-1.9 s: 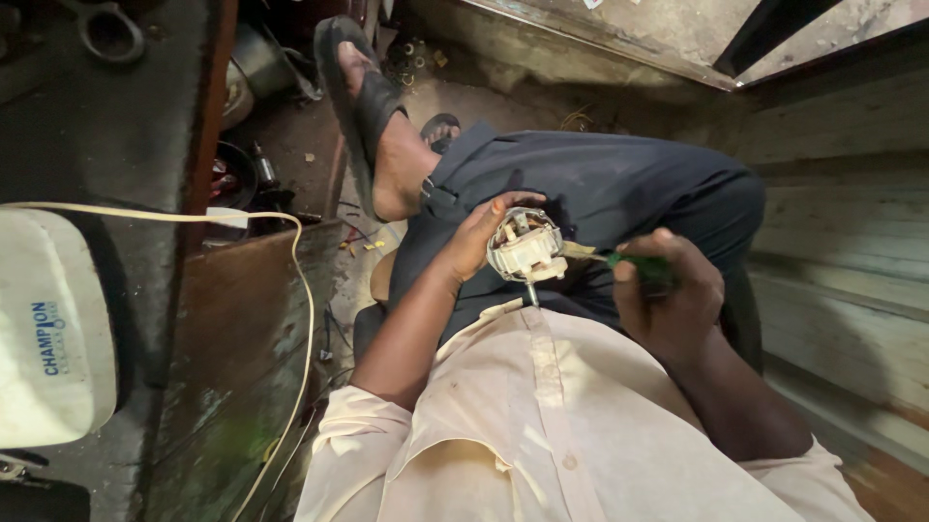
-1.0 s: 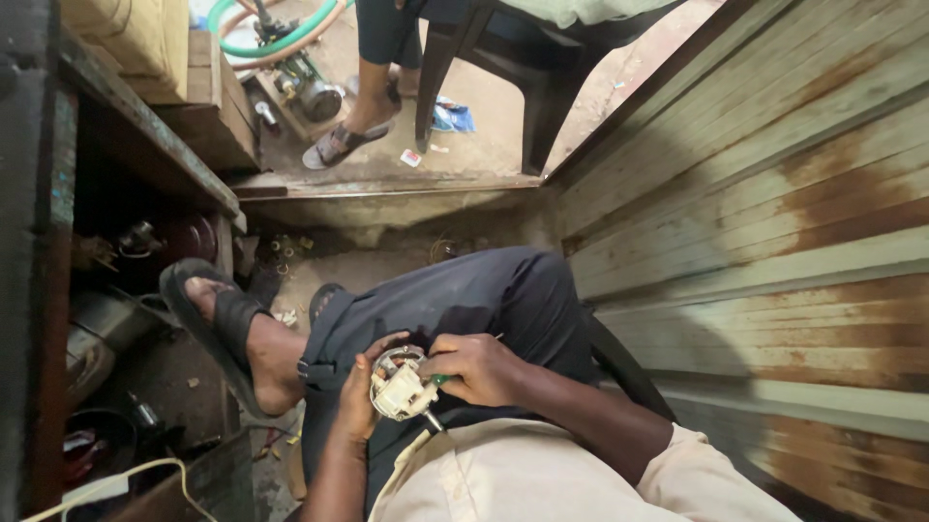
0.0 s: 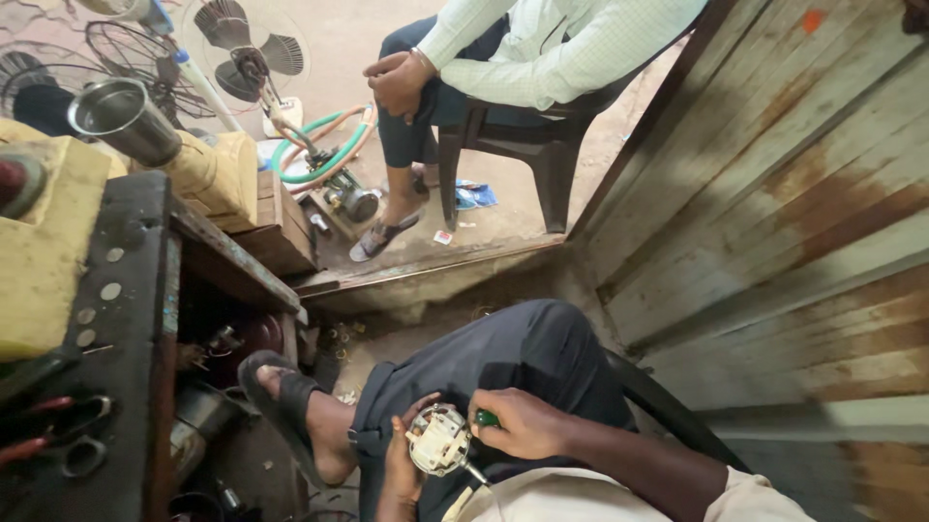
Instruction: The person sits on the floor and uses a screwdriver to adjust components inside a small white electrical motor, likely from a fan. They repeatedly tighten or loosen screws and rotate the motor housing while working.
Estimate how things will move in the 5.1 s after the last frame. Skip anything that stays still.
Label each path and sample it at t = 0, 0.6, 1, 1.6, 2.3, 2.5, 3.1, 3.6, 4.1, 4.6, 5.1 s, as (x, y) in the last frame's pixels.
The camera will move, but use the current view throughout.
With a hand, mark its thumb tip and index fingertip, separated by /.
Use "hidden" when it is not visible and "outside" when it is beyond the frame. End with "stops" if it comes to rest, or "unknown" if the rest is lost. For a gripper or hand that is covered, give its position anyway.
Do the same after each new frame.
small fan motor with white gearbox: (438, 439) (363, 429) (363, 379) (408, 384) (416, 404) (422, 408) (406, 392) (432, 350) (452, 338) (455, 334) (459, 333)
green-handled screwdriver: (485, 418) (478, 390) (445, 403) (464, 411) (470, 410) (473, 392) (491, 359) (525, 338) (517, 377) (533, 367) (533, 358)
left hand: (391, 414)/(436, 395) (312, 447)/(343, 402) (360, 393)/(333, 372) (404, 412)/(356, 378) (367, 398)/(361, 368) (370, 402)/(388, 372) (361, 392)/(397, 369) (395, 355)/(425, 334) (409, 339)/(445, 318) (419, 341)/(449, 317) (443, 346)/(455, 323)
right hand: (476, 433)/(476, 420) (463, 400)/(457, 401) (428, 394)/(416, 396) (453, 383)/(447, 386) (455, 382)/(452, 384) (457, 375)/(446, 376) (473, 356)/(470, 357) (507, 339)/(506, 330) (498, 395)/(494, 387) (510, 377)/(507, 372) (513, 365)/(512, 360)

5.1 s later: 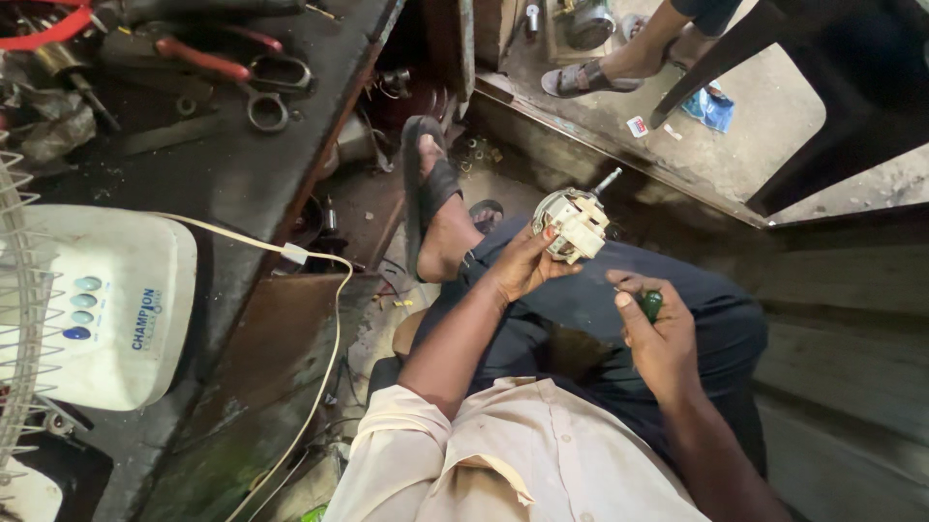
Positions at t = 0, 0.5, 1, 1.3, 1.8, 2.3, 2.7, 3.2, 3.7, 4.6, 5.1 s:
small fan motor with white gearbox: (570, 226) (581, 231) (584, 226) (583, 225) (587, 228) (595, 231) (529, 239) (465, 264) (470, 266) (499, 268) (487, 272)
green-handled screwdriver: (647, 306) (642, 306) (647, 304) (646, 306) (635, 321) (636, 327) (607, 330) (373, 298) (215, 199) (574, 225) (610, 266)
left hand: (550, 228)/(569, 214) (558, 227)/(579, 210) (559, 222)/(579, 205) (559, 220)/(580, 204) (553, 219)/(590, 212) (556, 222)/(596, 213) (488, 239)/(531, 220) (429, 267)/(467, 235) (427, 266)/(485, 246) (461, 276)/(484, 240) (459, 285)/(479, 248)
right hand: (621, 297)/(623, 292) (617, 298)/(617, 293) (621, 299)/(623, 293) (619, 303)/(621, 297) (604, 318)/(606, 309) (610, 325)/(608, 314) (569, 321)/(568, 314) (342, 304)/(337, 296) (233, 193)/(184, 174) (553, 226)/(565, 215) (601, 262)/(622, 240)

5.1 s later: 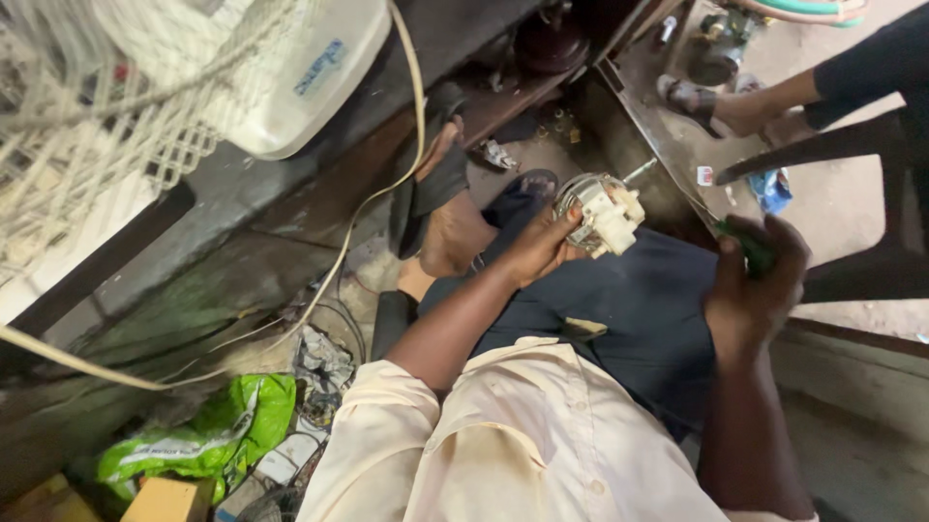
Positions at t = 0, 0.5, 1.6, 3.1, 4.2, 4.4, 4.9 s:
small fan motor with white gearbox: (598, 215) (630, 238) (635, 232) (615, 231) stops
green-handled screwdriver: (740, 244) (716, 288) (733, 276) (667, 281) (665, 290) stops
left hand: (575, 210)/(596, 194) (614, 243)/(621, 212) (641, 259)/(606, 200) (593, 231)/(612, 215) stops
right hand: (732, 239)/(768, 226) (711, 297)/(764, 282) (734, 281)/(775, 271) (623, 268)/(657, 246) (627, 278)/(653, 261) stops

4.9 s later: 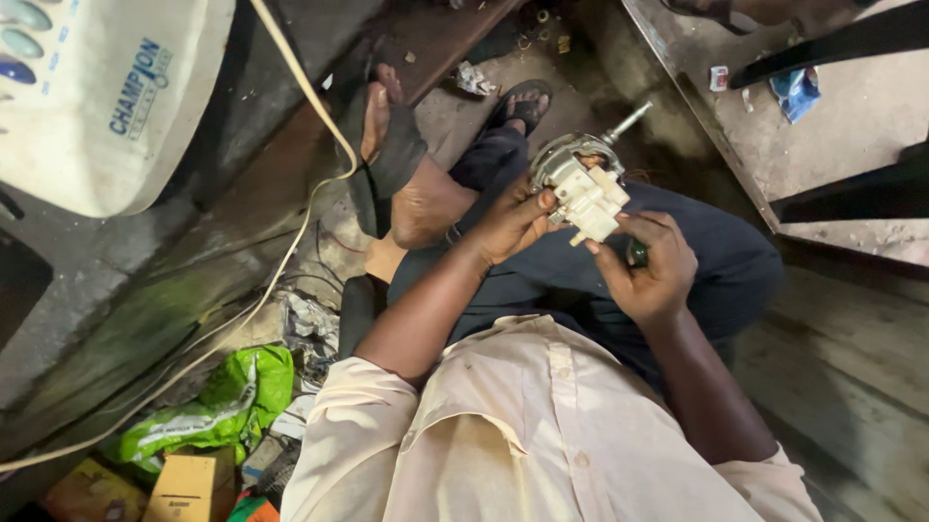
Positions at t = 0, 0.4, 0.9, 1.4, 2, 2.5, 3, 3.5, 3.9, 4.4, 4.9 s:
small fan motor with white gearbox: (579, 186) (551, 156) (561, 147) (568, 153) (574, 164) (588, 176) (586, 171) (580, 181) (582, 184) (596, 177) (607, 202)
green-handled screwdriver: (636, 254) (654, 251) (639, 249) (630, 206) (625, 211) (638, 221) (637, 233) (627, 246) (625, 250) (641, 240) (699, 225)
left hand: (549, 193)/(575, 160) (508, 152)/(569, 156) (514, 143)/(576, 160) (521, 148)/(578, 155) (536, 164)/(580, 154) (555, 183)/(579, 156) (555, 179)/(578, 148) (539, 169)/(582, 157) (542, 169)/(586, 163) (548, 165)/(589, 149) (576, 165)/(591, 182)
right hand: (591, 243)/(624, 223) (620, 240)/(640, 221) (600, 237)/(622, 207) (579, 207)/(618, 159) (582, 207)/(614, 172) (595, 215)/(633, 193) (601, 220)/(630, 193) (591, 233)/(617, 210) (588, 236)/(614, 215) (597, 232)/(628, 210) (639, 231)/(684, 158)

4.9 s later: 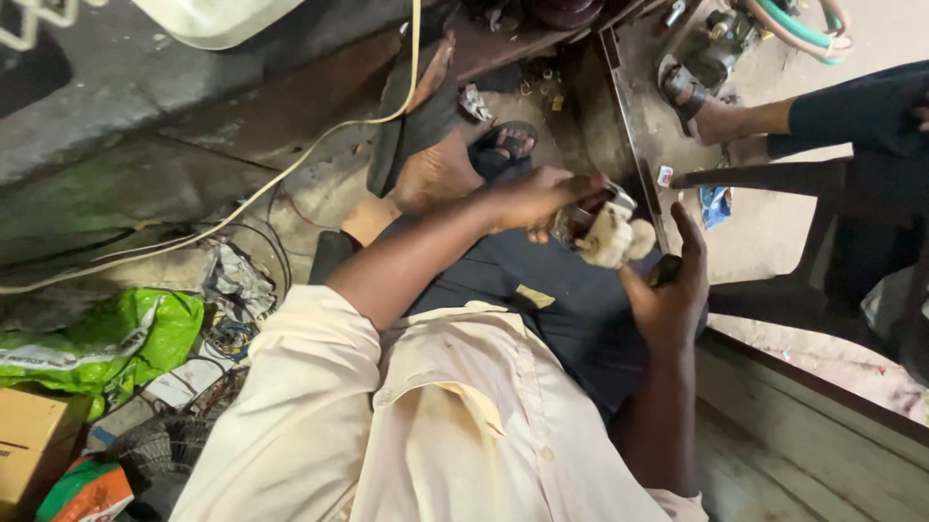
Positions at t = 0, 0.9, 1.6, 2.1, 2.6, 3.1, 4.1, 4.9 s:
small fan motor with white gearbox: (601, 226) (648, 234) (645, 253) (622, 224) (601, 227) (625, 226) (605, 242) (605, 243)
green-handled screwdriver: (665, 271) hidden hidden (645, 277) (658, 301) (700, 317) (716, 279) (716, 278)
left hand: (595, 180)/(589, 210) (611, 280)/(641, 176) (605, 298)/(659, 181) (592, 219)/(619, 180) (596, 165)/(626, 213) (645, 170)/(649, 211) (638, 199)/(625, 237) (639, 200)/(623, 236)
right hand: (615, 261)/(672, 214) (618, 249)/(692, 213) (618, 286)/(706, 232) (593, 265)/(671, 224) (630, 287)/(669, 255) (688, 302)/(704, 300) (691, 280)/(753, 260) (697, 285)/(746, 261)

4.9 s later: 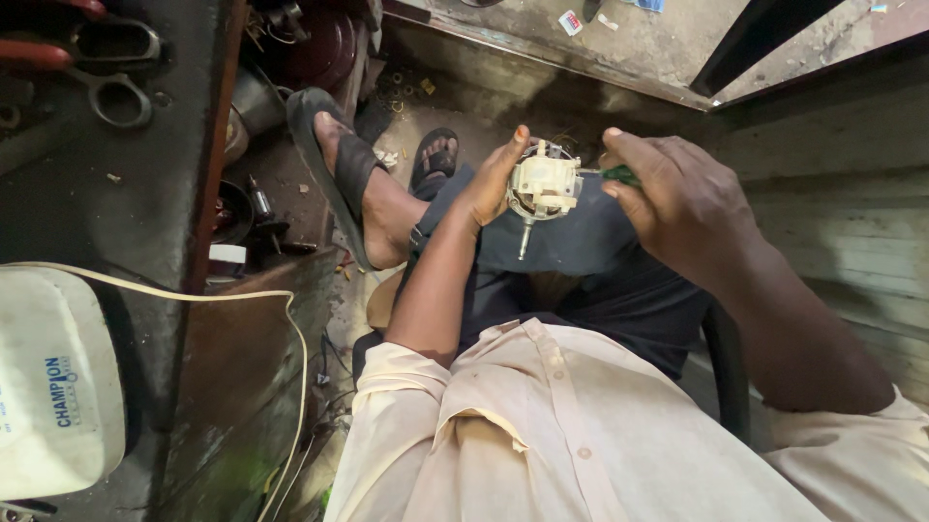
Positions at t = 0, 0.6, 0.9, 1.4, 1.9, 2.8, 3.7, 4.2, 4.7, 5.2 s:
green-handled screwdriver: (611, 174) (595, 169) (616, 168) (619, 178) (620, 178) (598, 201) (609, 195) (611, 200) stops
right hand: (607, 192)/(613, 136) (590, 185)/(587, 122) (606, 186)/(615, 124) (612, 191)/(628, 142) (612, 192)/(628, 148) (594, 218)/(593, 175) (600, 215)/(617, 176) (605, 214)/(616, 184) (616, 214)/(615, 190) (621, 209)/(627, 184)

